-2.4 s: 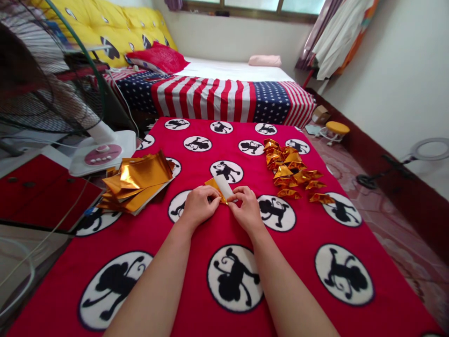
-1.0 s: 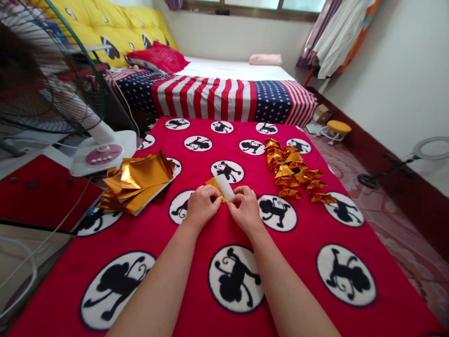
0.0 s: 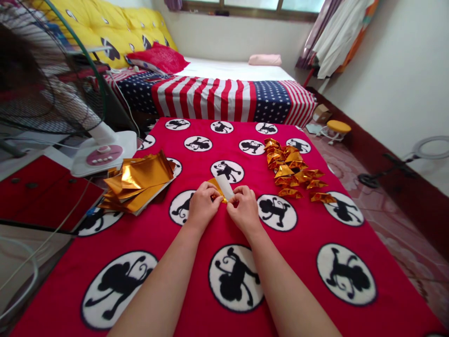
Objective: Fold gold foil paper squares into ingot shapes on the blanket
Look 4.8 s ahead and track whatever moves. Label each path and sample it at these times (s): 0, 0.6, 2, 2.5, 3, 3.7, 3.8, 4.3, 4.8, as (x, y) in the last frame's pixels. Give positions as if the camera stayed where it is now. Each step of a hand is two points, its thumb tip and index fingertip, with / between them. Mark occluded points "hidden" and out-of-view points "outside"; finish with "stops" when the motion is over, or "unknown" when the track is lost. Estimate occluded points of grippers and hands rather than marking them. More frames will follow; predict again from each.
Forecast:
right hand: (231, 202)/(229, 206) (230, 204)/(225, 201) (233, 200)/(233, 199) (230, 201)/(232, 200) (228, 200)/(229, 201) (232, 200)/(231, 198) (235, 200)/(233, 194) (239, 199)/(231, 194) (236, 200)/(230, 198)

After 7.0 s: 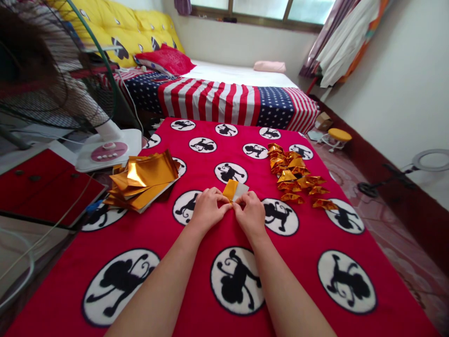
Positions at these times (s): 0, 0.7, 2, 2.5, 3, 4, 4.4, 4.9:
gold foil paper piece: (234, 192) (234, 192) (232, 191) (233, 194) (239, 192) (233, 198) (230, 199) (229, 201)
left hand: (230, 204)/(229, 204) (230, 205)/(229, 203) (229, 206)/(227, 202) (227, 205)/(228, 202) (223, 204)/(229, 203) (221, 201)/(225, 201) (215, 196)/(217, 195) (214, 197)/(221, 198)
right hand: (236, 203)/(237, 206) (238, 202)/(238, 204) (234, 198)/(239, 195) (238, 197)/(235, 194) (222, 204)/(221, 189) (240, 198)/(238, 192) (242, 196)/(242, 199) (240, 195)/(240, 195)

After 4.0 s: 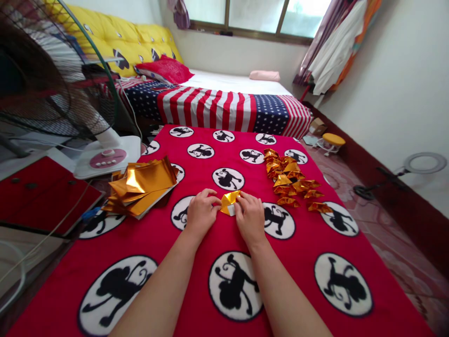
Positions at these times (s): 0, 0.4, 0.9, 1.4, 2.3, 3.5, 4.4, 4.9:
gold foil paper piece: (230, 203) (227, 204) (227, 206) (226, 210) (220, 214) (220, 211) (220, 214) (220, 215)
left hand: (219, 206)/(222, 206) (213, 201)/(215, 200) (212, 202)/(219, 203) (219, 205)/(219, 203) (218, 201)/(221, 198) (215, 214)/(215, 215) (213, 231)/(211, 230) (213, 234)/(210, 233)
right hand: (237, 203)/(235, 197) (239, 200)/(239, 204) (238, 200)/(238, 200) (239, 205)/(239, 207) (232, 217)/(220, 213) (224, 219)/(222, 221) (224, 227)/(222, 227) (223, 227)/(226, 231)

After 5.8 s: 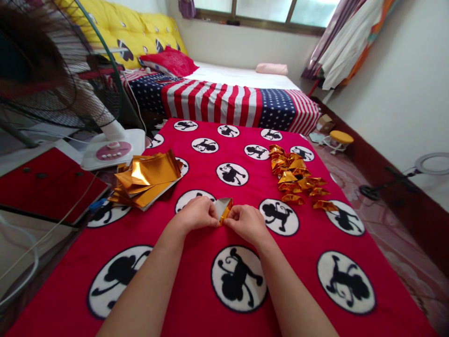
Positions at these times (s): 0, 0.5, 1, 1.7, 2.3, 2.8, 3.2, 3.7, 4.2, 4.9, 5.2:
gold foil paper piece: (223, 209) (224, 210) (225, 210) (224, 211) (222, 206) (218, 206) (222, 203) (224, 203) stops
left hand: (216, 224)/(213, 226) (216, 224)/(215, 223) (219, 223)/(215, 222) (217, 224)/(215, 223) (216, 210)/(214, 212) (207, 193)/(212, 190) (212, 203)/(220, 202) (215, 212)/(223, 217) (222, 208)/(228, 211) (227, 211)/(228, 215) (225, 208)/(225, 211)
right hand: (228, 220)/(230, 222) (230, 219)/(229, 221) (228, 220)/(230, 220) (234, 221)/(228, 220) (224, 216)/(221, 219) (226, 218)/(220, 217) (236, 211)/(226, 206) (238, 208)/(225, 207) (238, 208)/(226, 207) (235, 207)/(226, 206) (234, 207)/(226, 206)

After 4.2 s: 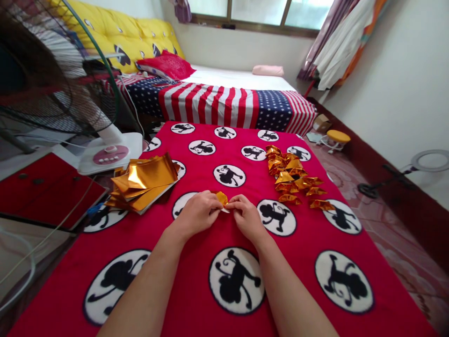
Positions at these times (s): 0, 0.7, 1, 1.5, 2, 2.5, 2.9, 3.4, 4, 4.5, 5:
gold foil paper piece: (222, 201) (223, 201) (222, 202) (222, 202) (222, 203) (222, 202) (223, 203) (221, 203) (217, 207) stops
left hand: (219, 210)/(225, 213) (224, 213)/(225, 217) (222, 210)/(222, 213) (221, 210)/(219, 213) (221, 210)/(218, 213) (220, 210)/(219, 213) (221, 211)/(222, 207) (222, 209)/(225, 205) (215, 195)/(217, 194) (208, 217)/(212, 206) (209, 212)/(212, 212)

